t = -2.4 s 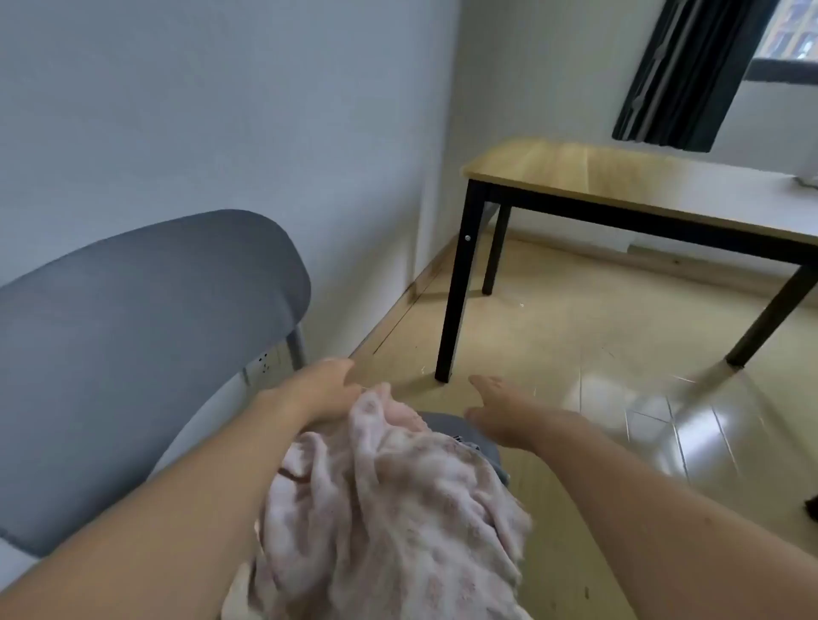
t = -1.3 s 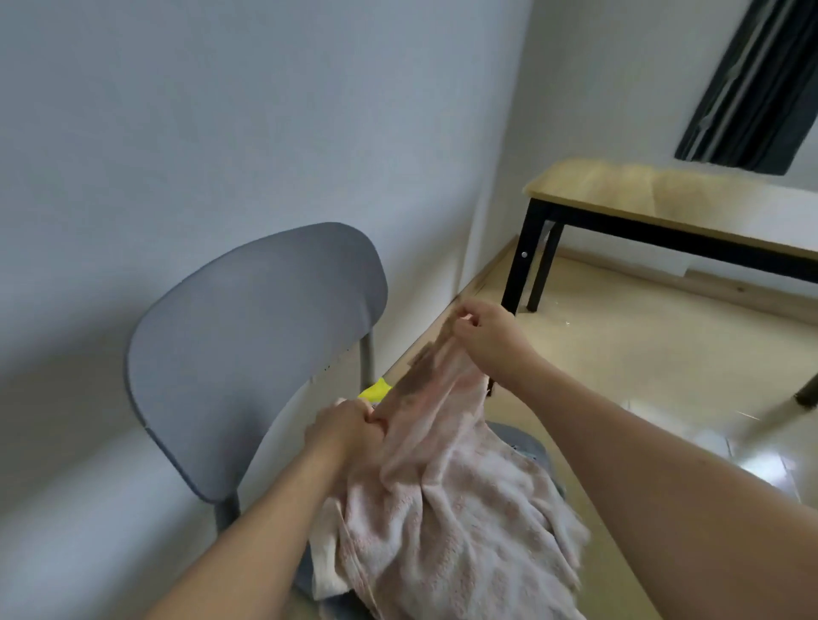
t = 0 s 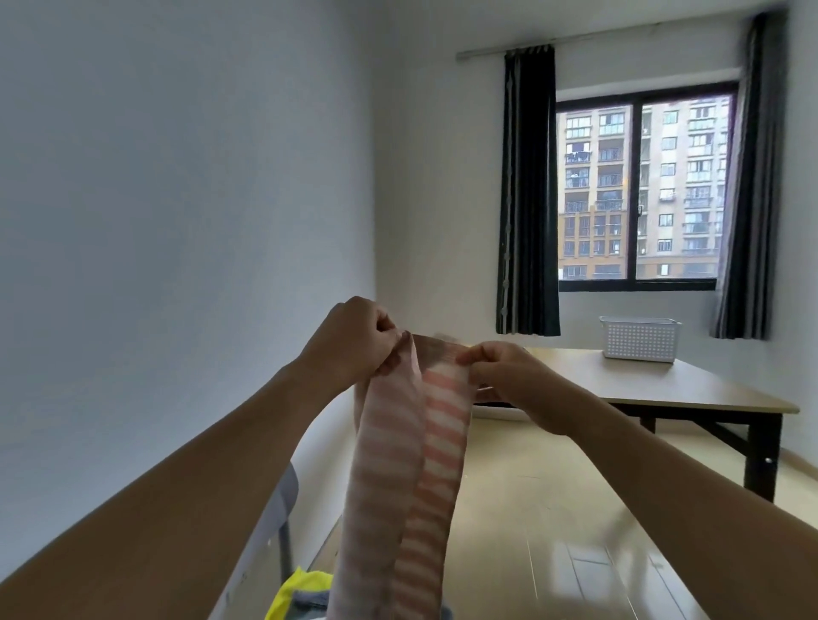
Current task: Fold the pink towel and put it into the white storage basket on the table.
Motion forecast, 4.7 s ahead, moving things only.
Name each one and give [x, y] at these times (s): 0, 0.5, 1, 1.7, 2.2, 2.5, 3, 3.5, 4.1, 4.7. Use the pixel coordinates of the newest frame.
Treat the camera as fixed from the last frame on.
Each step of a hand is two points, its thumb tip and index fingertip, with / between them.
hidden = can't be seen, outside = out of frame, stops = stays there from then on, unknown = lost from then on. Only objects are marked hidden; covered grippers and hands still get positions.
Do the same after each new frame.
pink striped towel: [403, 486] [397, 489] [419, 489] [405, 507] [391, 513] [403, 529] [395, 492] outside outside outside
left hand: [396, 331]/[399, 346] [392, 330]/[385, 348] [391, 328]/[384, 351] [351, 362]/[353, 379] [356, 356]/[351, 368] [355, 397]/[366, 396] [349, 392]/[356, 408] outside [362, 580]/[353, 573] [371, 581]/[367, 577]
right hand: [461, 378]/[452, 370] [409, 391]/[426, 361] [428, 354]/[439, 362] [470, 381]/[479, 374] [466, 397]/[463, 413] [456, 406]/[456, 413] [457, 399]/[451, 409] outside [430, 594]/[430, 601] [441, 587]/[425, 577]

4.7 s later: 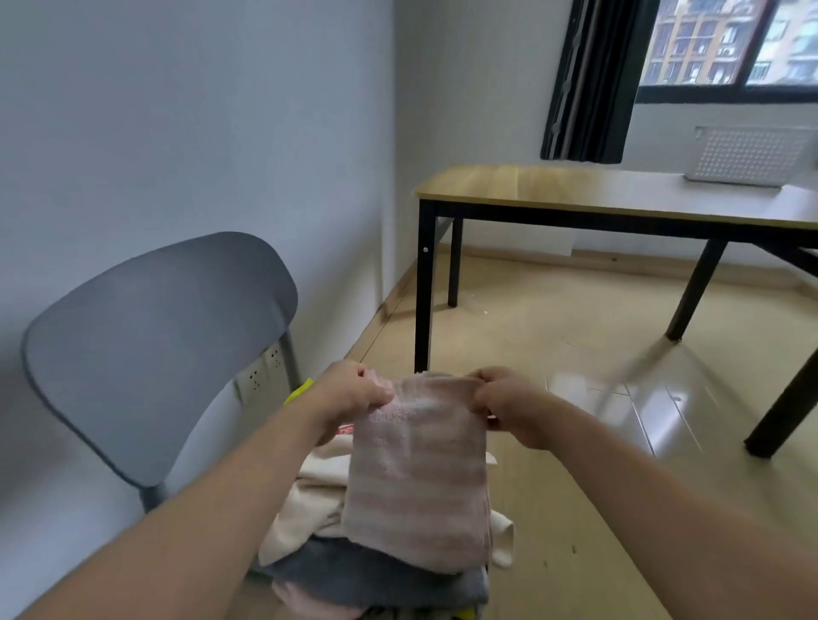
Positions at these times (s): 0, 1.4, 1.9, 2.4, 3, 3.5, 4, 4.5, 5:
pink striped towel: [419, 473] [412, 507] [410, 505] [413, 505] [401, 497] [404, 496] [401, 496] [401, 502] [398, 505]
left hand: [389, 399]/[384, 394] [358, 480]/[360, 481] [359, 468]/[361, 466] [391, 473]/[396, 468] [360, 455]/[364, 447] [365, 487]/[370, 475] [351, 488]/[325, 465] [412, 409]/[399, 405] [427, 406]/[428, 416]
right hand: [480, 410]/[458, 399] [468, 492]/[483, 502] [472, 504]/[472, 499] [451, 490]/[465, 491] [442, 467]/[447, 452] [458, 504]/[462, 500] [470, 519]/[471, 519] [450, 478]/[454, 492] [452, 488]/[452, 493]

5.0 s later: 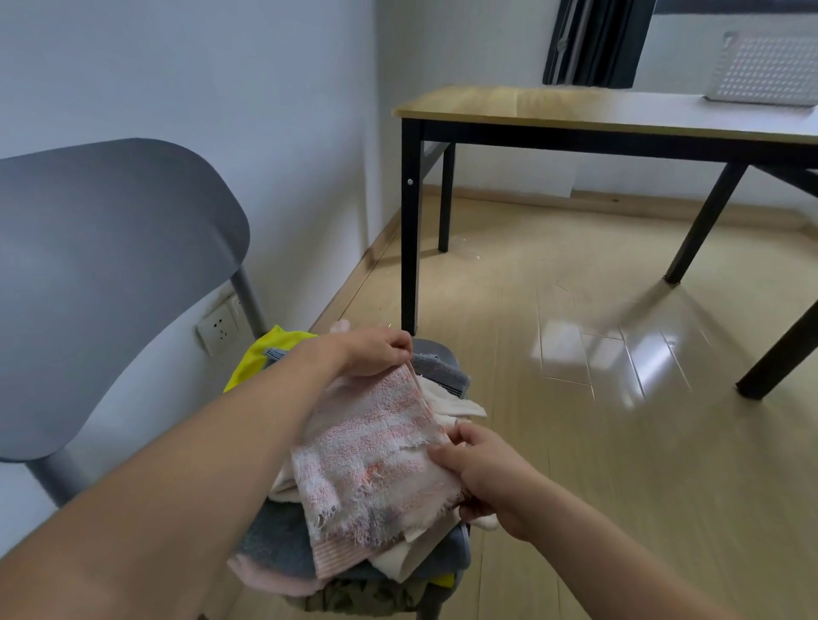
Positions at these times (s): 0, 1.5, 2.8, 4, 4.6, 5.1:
pink striped towel: [371, 463] [370, 407] [355, 403] [404, 386] [424, 360] [444, 256]
left hand: [406, 353]/[407, 364] [321, 441]/[348, 450] [336, 355]/[335, 369] [333, 321]/[327, 347] [342, 297]/[357, 323] [396, 203]/[404, 228]
right hand: [430, 443]/[431, 449] [419, 422]/[414, 419] [392, 344]/[383, 350] [453, 292]/[443, 339] [507, 303]/[504, 306] [503, 223]/[499, 231]

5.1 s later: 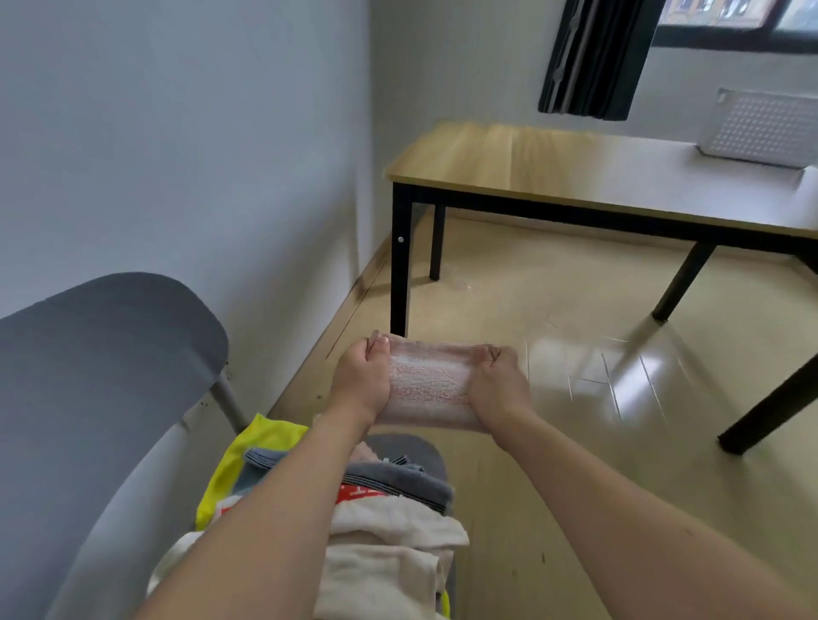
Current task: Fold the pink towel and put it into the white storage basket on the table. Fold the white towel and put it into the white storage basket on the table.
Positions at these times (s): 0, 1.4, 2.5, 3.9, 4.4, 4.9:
pink striped towel: [429, 385] outside outside [797, 136] [810, 119] [810, 119]
left hand: [381, 332]/[389, 353] outside outside [763, 134]/[747, 142] outside/[811, 14] outside
right hand: [491, 352]/[487, 351] outside outside [772, 126]/[758, 134] outside/[817, 33] outside

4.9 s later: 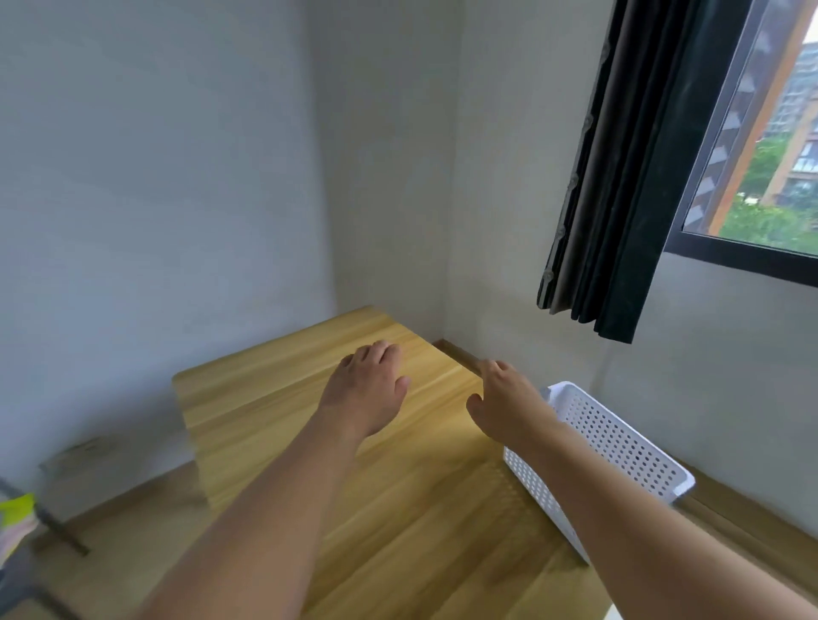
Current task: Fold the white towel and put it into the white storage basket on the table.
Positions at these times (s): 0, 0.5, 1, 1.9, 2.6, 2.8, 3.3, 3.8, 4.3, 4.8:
left hand: [406, 369]/[397, 341] [197, 374]/[203, 342] outside outside outside outside outside outside outside outside
right hand: [477, 391]/[477, 369] [288, 405]/[305, 379] outside/[4, 364] outside outside outside outside outside outside outside

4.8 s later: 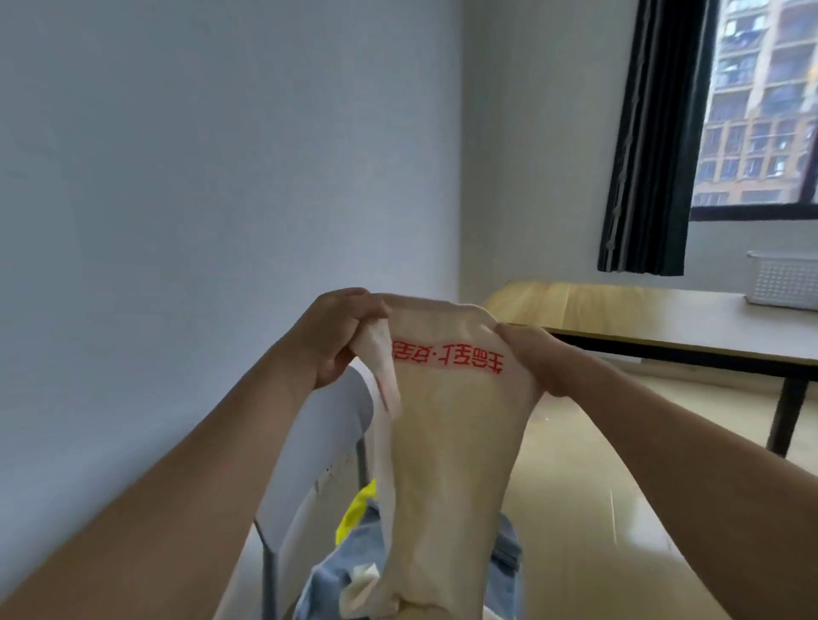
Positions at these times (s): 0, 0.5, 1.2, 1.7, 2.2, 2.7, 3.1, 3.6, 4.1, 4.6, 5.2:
white towel with red print: [445, 460] [442, 325] [395, 152] [390, 128] [406, 157] [458, 162] [455, 155] [459, 73] outside [419, 176] [410, 258]
left hand: [394, 310]/[381, 318] [386, 69]/[442, 37] outside outside outside outside outside outside outside outside [341, 4]/[347, 23]
right hand: [497, 329]/[493, 350] [518, 174]/[513, 198] outside outside outside outside outside outside outside outside [513, 25]/[523, 24]

